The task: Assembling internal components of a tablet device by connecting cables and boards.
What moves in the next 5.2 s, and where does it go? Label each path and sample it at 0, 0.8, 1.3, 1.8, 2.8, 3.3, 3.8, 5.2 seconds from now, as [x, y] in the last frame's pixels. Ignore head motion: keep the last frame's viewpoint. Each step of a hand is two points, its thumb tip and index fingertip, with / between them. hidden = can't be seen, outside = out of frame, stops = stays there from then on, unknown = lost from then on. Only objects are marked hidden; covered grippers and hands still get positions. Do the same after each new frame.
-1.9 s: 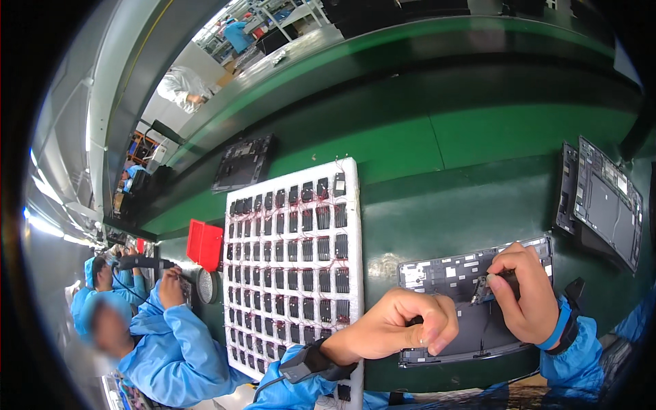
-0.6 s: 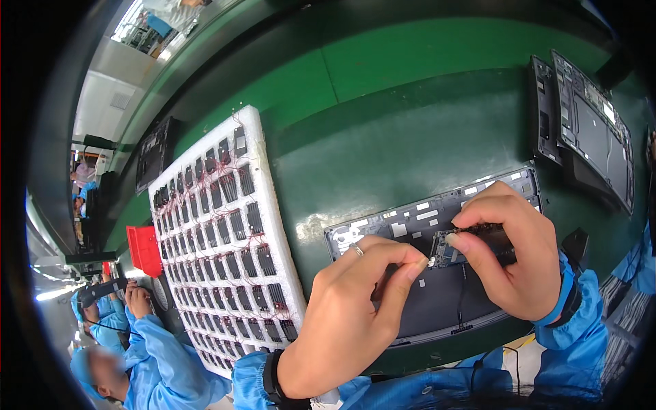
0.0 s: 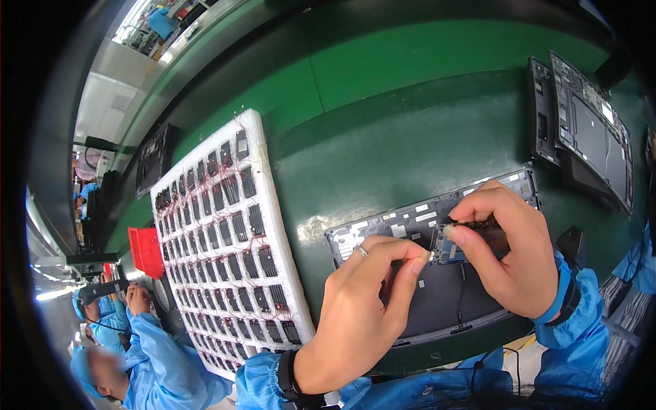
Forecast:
small circuit board with metal shield: [467, 242] [468, 239] [469, 239] [470, 236] [470, 234] [471, 234] [469, 235] [479, 256]
left hand: [418, 262]/[415, 253] [414, 256]/[413, 247] [416, 259]/[413, 247] [417, 253]/[412, 249] [420, 252]/[416, 245] [422, 252]/[416, 244] [420, 252]/[416, 244] [442, 284]/[441, 260]
right hand: [459, 235]/[462, 213] [459, 231]/[463, 211] [459, 230]/[465, 212] [461, 225]/[465, 210] [464, 222]/[466, 208] [464, 222]/[466, 209] [462, 223]/[465, 209] [451, 272]/[463, 239]

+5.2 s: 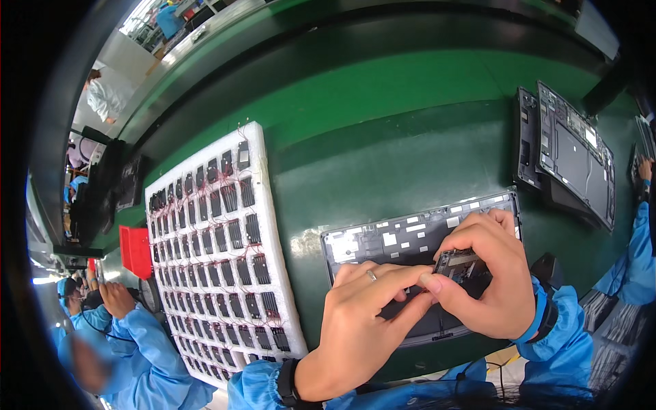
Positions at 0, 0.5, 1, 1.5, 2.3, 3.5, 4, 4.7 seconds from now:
small circuit board with metal shield: [461, 269] [455, 271] [447, 267] stops
small black speaker with red wires: [395, 304] [386, 302] [391, 301] [398, 294] [399, 293] [405, 291] [406, 292] [410, 289]
left hand: [427, 295]/[426, 272] [423, 293]/[395, 268] [422, 292]/[393, 271] [421, 295]/[402, 270] [420, 290]/[405, 268] [423, 289]/[411, 267] [420, 295]/[408, 271] [424, 292]/[417, 271]
right hand: [435, 282]/[446, 253] [435, 283]/[436, 261] [434, 279]/[427, 255] [434, 282]/[421, 250] [435, 283]/[422, 249] [435, 284]/[425, 251] [437, 285]/[423, 249] [448, 300]/[429, 233]

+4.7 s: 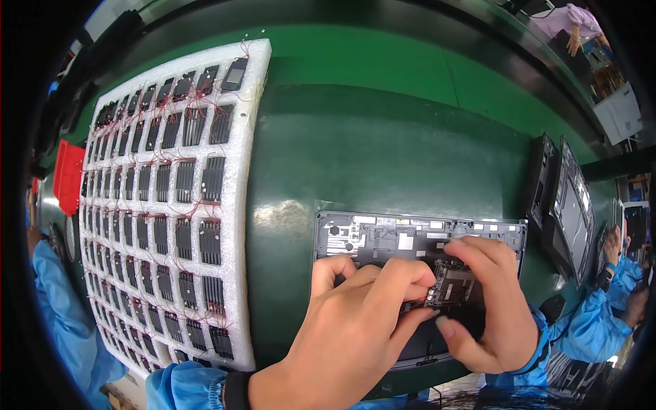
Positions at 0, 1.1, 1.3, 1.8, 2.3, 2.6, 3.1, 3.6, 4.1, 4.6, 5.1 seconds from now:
small circuit board with metal shield: [455, 285] [459, 296] [467, 286] [465, 274] [466, 276] stops
small black speaker with red wires: [408, 306] [388, 331] [390, 327] hidden hidden hidden hidden hidden hidden hidden hidden
left hand: [421, 311]/[424, 287] [432, 318]/[430, 289] [441, 310]/[437, 281] [431, 303]/[432, 266] [436, 303]/[439, 275] [438, 304]/[436, 284] [433, 305]/[433, 289] [439, 309]/[436, 301] [430, 300]/[426, 291] [433, 310]/[428, 291] [431, 308]/[425, 289]
right hand: [446, 324]/[455, 247] [437, 325]/[462, 271] [450, 318]/[453, 290] [452, 295]/[438, 278] [459, 291]/[442, 280] [460, 295]/[436, 281] [465, 290]/[443, 279] [464, 294]/[437, 283] [464, 295]/[435, 282] [467, 294]/[441, 281] [463, 292]/[439, 284]

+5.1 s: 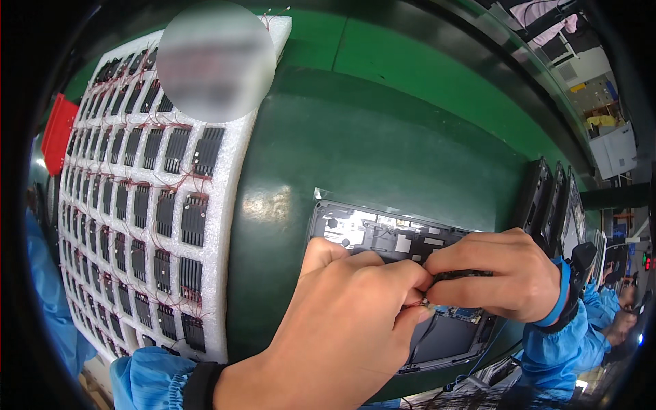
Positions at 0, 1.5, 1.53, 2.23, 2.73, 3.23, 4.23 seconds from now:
small circuit board with metal shield: [459, 288] [462, 288] [462, 284] [434, 266] [440, 265] [449, 262] [458, 264]
small black speaker with red wires: hidden [372, 319] [372, 318] [331, 285] [336, 299] hidden hidden
left hand: [420, 315]/[416, 294] [421, 323]/[418, 289] [420, 325]/[416, 288] [368, 300]/[396, 220] [358, 294]/[391, 234] [393, 292]/[434, 245] [407, 296]/[453, 264]
right hand: [453, 301]/[432, 291] [464, 311]/[490, 245] [466, 308]/[492, 241] [441, 297]/[458, 232] [443, 300]/[455, 240] [429, 336]/[451, 283] [463, 307]/[482, 294]

